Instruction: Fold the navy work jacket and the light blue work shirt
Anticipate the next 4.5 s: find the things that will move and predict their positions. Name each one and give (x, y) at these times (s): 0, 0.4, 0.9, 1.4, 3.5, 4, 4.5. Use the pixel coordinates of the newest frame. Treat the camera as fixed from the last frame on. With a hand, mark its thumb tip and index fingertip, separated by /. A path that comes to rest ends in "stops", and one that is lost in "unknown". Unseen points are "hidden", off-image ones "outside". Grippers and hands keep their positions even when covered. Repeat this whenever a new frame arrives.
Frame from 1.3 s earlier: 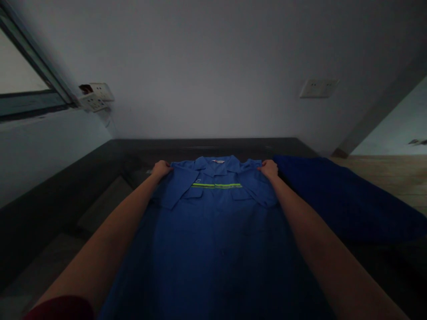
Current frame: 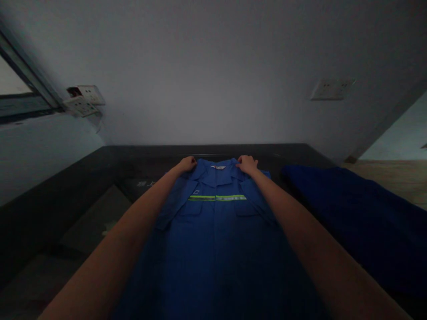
light blue work shirt: (216, 240) (215, 237) (216, 236) (214, 264) outside outside outside
left hand: (197, 164)/(195, 163) (198, 165)/(196, 161) (211, 178)/(206, 168) (176, 203)/(182, 195) unknown
right hand: (237, 165)/(237, 163) (232, 164)/(233, 158) (216, 180)/(226, 171) (231, 216)/(228, 202) unknown

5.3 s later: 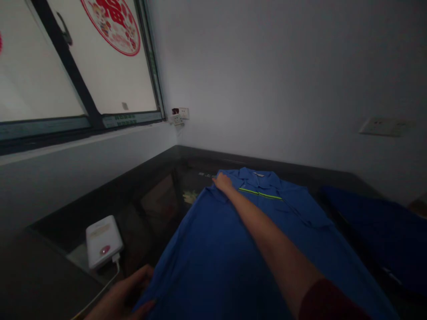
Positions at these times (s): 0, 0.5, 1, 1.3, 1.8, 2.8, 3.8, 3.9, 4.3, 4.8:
light blue work shirt: (254, 240) (253, 240) (260, 243) (273, 242) (302, 258) (306, 271) (322, 283) (320, 283) (330, 291) (332, 296)
right hand: (214, 179)/(219, 178) (213, 180)/(215, 177) (233, 171)/(234, 168) (264, 173)/(262, 168) (305, 191)/(304, 189) (320, 211)/(320, 205) (355, 285)/(345, 260) (364, 298)/(353, 268) outside/(399, 313) outside

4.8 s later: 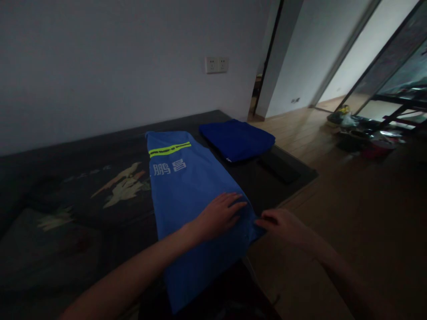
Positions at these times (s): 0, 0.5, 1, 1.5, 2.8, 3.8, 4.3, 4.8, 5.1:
light blue work shirt: (193, 197) (193, 196) (192, 196) (190, 200) (189, 199) (192, 191) (190, 189) (190, 195) (191, 196)
left hand: (237, 220)/(246, 207) (247, 218)/(256, 202) (242, 214)/(250, 199) (182, 284)/(201, 254) (171, 202)/(175, 187) (166, 161)/(165, 153) (153, 159)/(156, 152) (150, 233)/(151, 238) (163, 251)/(161, 253)
right hand: (253, 222)/(266, 231) (257, 223)/(268, 230) (263, 222)/(276, 231) (230, 225)/(217, 213) (204, 185)/(202, 173) (185, 154)/(185, 147) (186, 153)/(187, 147) (224, 171)/(226, 169) (237, 198)/(242, 197)

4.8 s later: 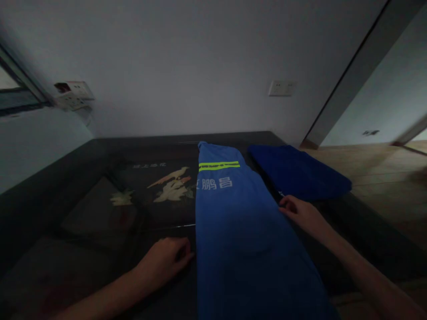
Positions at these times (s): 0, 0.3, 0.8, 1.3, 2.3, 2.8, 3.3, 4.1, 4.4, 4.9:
light blue work shirt: (235, 222) (236, 225) (229, 238) (224, 243) (219, 218) (216, 210) (217, 203) (215, 207) stops
left hand: (192, 251)/(190, 256) (201, 280)/(196, 279) (178, 298)/(173, 304) outside (204, 163)/(203, 155) (201, 158)/(203, 155) (203, 149)/(202, 151) (203, 147)/(204, 149) stops
right hand: (278, 207)/(279, 205) (295, 251)/(299, 252) (290, 279)/(296, 283) (294, 302)/(293, 303) (226, 162)/(227, 157) (223, 163)/(225, 158) (210, 153)/(208, 153) (207, 151)/(207, 153) (208, 152)/(206, 152) (206, 151)/(209, 155)

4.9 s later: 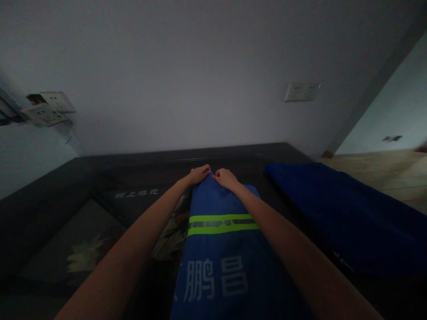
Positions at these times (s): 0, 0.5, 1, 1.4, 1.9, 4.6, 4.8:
light blue work shirt: (225, 267) (226, 268) (229, 272) (232, 284) (231, 280) (225, 283) (218, 272)
left hand: (209, 171)/(210, 173) (209, 173)/(209, 172) (204, 167)/(206, 163) (217, 184)/(215, 174) (219, 187)/(220, 176) (186, 183)/(183, 181) (182, 179)/(179, 176)
right hand: (211, 176)/(215, 179) (214, 179)/(217, 178) (220, 171)/(220, 170) (240, 189)/(238, 182) (243, 200)/(242, 188) (250, 212)/(252, 213) (241, 204)/(244, 205)

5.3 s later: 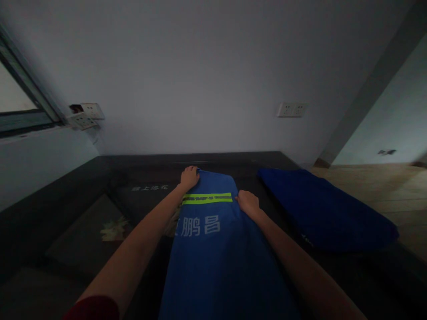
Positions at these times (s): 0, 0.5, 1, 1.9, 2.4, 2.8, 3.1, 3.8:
light blue work shirt: (214, 249) (216, 248) (220, 260) (223, 299) (223, 305) outside (227, 319) outside
left hand: (198, 174)/(197, 168) (207, 178)/(207, 169) (218, 223)/(220, 208) outside/(240, 302) outside/(240, 309) outside unknown
right hand: (236, 198)/(238, 199) (237, 199)/(239, 199) (230, 220)/(229, 207) (240, 290)/(226, 266) (242, 296)/(229, 272) outside outside outside

